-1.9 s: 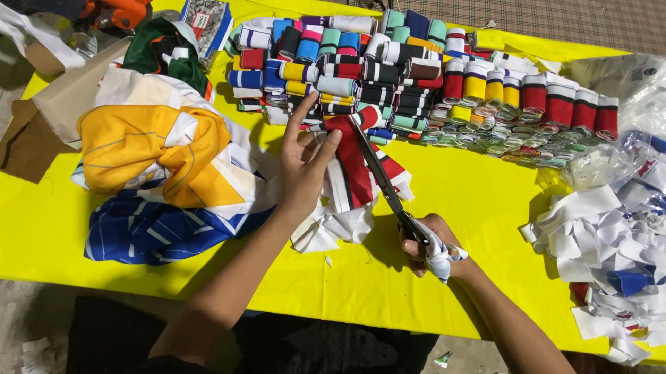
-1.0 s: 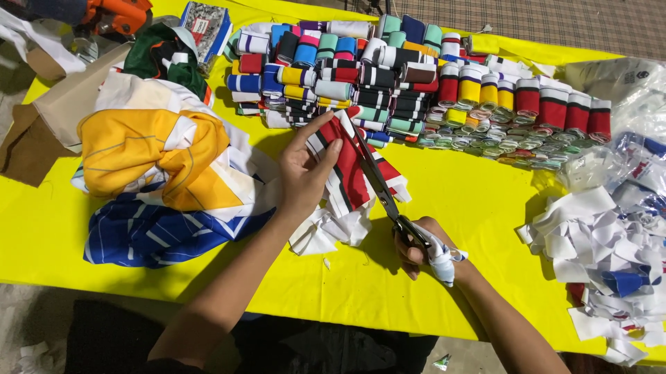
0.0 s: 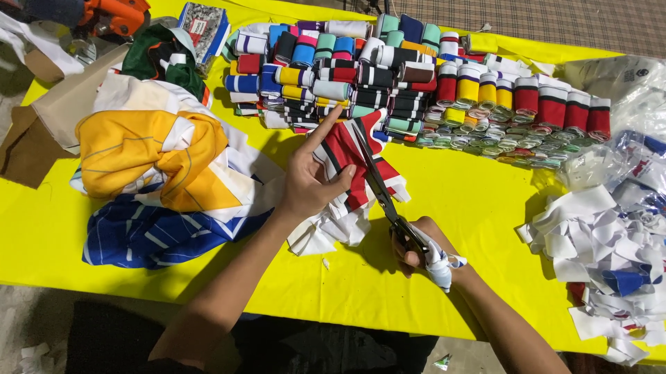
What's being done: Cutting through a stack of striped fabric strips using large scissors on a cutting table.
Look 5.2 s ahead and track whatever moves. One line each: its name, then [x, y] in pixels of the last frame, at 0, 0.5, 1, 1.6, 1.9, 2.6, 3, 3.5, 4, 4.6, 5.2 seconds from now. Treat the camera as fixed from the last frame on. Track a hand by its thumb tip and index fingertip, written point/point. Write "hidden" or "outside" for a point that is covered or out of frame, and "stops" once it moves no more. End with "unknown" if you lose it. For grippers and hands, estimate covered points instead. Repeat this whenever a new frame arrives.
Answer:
left hand: [356, 174]/[338, 109] [356, 177]/[339, 111] [356, 178]/[340, 113] [354, 177]/[336, 109] [356, 180]/[338, 108] [360, 181]/[343, 108] [360, 179]/[344, 107] [347, 151]/[325, 104] [358, 168]/[339, 114] [360, 170]/[341, 114] [344, 148]/[335, 113]
right hand: [403, 258]/[398, 254] [406, 246]/[385, 234] [392, 251]/[395, 250] [392, 249]/[402, 259] [391, 250]/[402, 256] [393, 246]/[401, 255] [389, 248]/[394, 248] [390, 249]/[399, 255] [393, 252]/[402, 257] [386, 252]/[399, 259] [392, 249]/[407, 255]

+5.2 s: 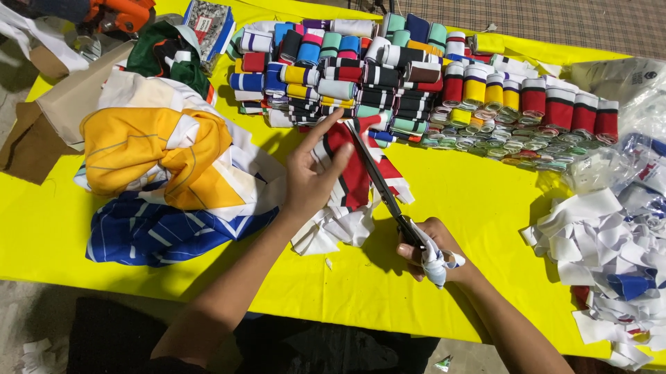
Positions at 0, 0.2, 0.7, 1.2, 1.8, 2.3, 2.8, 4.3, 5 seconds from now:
large black scissors with cloth-wrapped handle: [392, 205] [393, 203] [393, 205] [385, 188] [389, 184] stops
red fabric strip with white and black stripes: [354, 166] [350, 167] [352, 167] [346, 153] [362, 140] [356, 133] stops
left hand: [350, 149]/[341, 113] [343, 143]/[335, 118] [350, 147]/[325, 103] [335, 124]/[323, 88] [369, 131]/[357, 76] [358, 130]/[342, 67] [365, 137]/[352, 75] [364, 144]/[348, 78] [367, 149]/[349, 79]
right hand: [395, 251]/[410, 256] [389, 252]/[400, 257] [390, 250]/[397, 252] [392, 224]/[390, 228] [389, 222]/[384, 228] [380, 218]/[379, 219] [393, 218]/[389, 228] [384, 211]/[385, 217] [391, 210]/[387, 217]

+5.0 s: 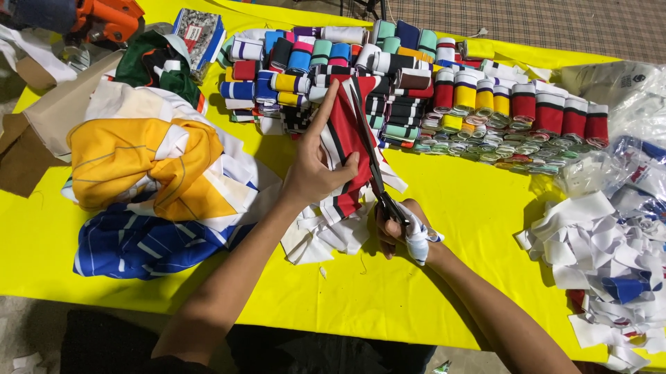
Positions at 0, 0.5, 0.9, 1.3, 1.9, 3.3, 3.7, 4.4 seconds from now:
left hand: [357, 157]/[337, 88] [358, 159]/[338, 88] [355, 143]/[337, 86] [342, 129]/[307, 76] [356, 151]/[327, 78] [347, 129]/[322, 77] [351, 140]/[317, 72] [350, 145]/[319, 74]
right hand: [383, 218]/[380, 225] [383, 221]/[388, 236] [380, 219]/[392, 234] [388, 229]/[387, 236] [388, 229]/[390, 238] [387, 228]/[388, 240] [379, 230]/[383, 232] [373, 227]/[383, 237]

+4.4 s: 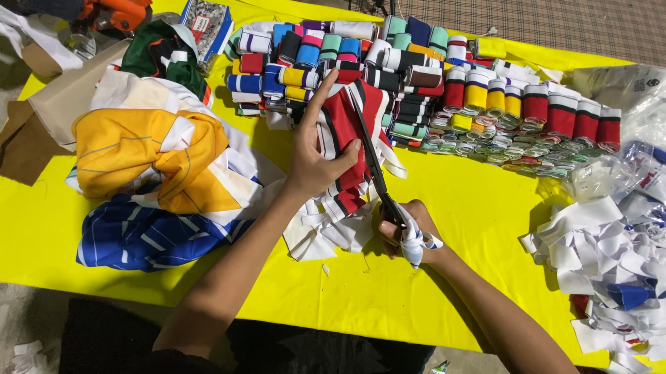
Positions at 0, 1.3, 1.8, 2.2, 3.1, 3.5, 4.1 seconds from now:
left hand: [359, 143]/[330, 70] [352, 130]/[330, 77] [358, 140]/[345, 81] [358, 140]/[344, 80] [349, 122]/[338, 77] [350, 121]/[297, 60] [358, 140]/[337, 75]
right hand: [379, 226]/[389, 236] [390, 230]/[390, 236] [390, 233]/[392, 239] [387, 232]/[391, 239] [382, 230]/[391, 240] [394, 231]/[393, 237] [392, 232]/[392, 237]

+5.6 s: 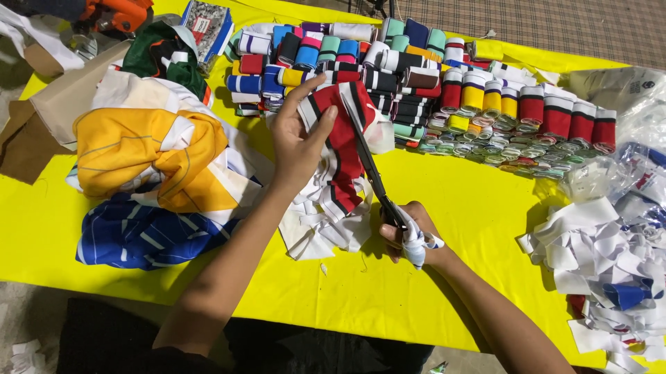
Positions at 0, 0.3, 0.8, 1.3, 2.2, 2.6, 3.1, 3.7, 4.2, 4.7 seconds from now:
left hand: [333, 109]/[326, 77] [346, 123]/[324, 74] [356, 135]/[297, 67] [358, 140]/[307, 69] [337, 118]/[302, 66] [337, 114]/[296, 64] [351, 126]/[329, 77] [332, 111]/[295, 72] [343, 117]/[321, 72] [340, 119]/[323, 74]
right hand: [393, 233]/[393, 238] [391, 232]/[391, 238] [391, 234]/[392, 238] [380, 230]/[389, 241] [377, 228]/[390, 239] [386, 234]/[389, 239] [393, 234]/[390, 239] [393, 231]/[388, 235] [392, 236]/[391, 241] [395, 253]/[391, 247]

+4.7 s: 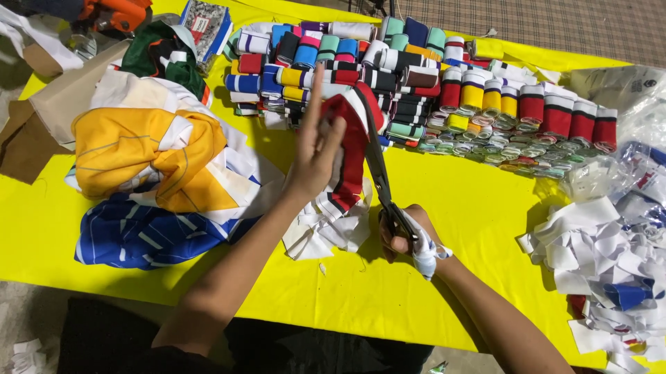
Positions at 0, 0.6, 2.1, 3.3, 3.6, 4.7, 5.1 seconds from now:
red fabric strip with white and black stripes: [352, 144] [349, 141] [352, 136] [351, 134] [351, 136] [342, 140] [343, 131]
left hand: [340, 117]/[323, 72] [362, 133]/[338, 79] [370, 152]/[346, 78] [371, 152]/[345, 77] [372, 155]/[347, 75] [348, 120]/[314, 66] [362, 138]/[334, 72]
right hand: [395, 252]/[391, 246] [400, 238]/[389, 242] [391, 234]/[384, 228] [384, 228]/[387, 232] [383, 228]/[388, 236] [384, 230]/[391, 242] [393, 234]/[391, 232]

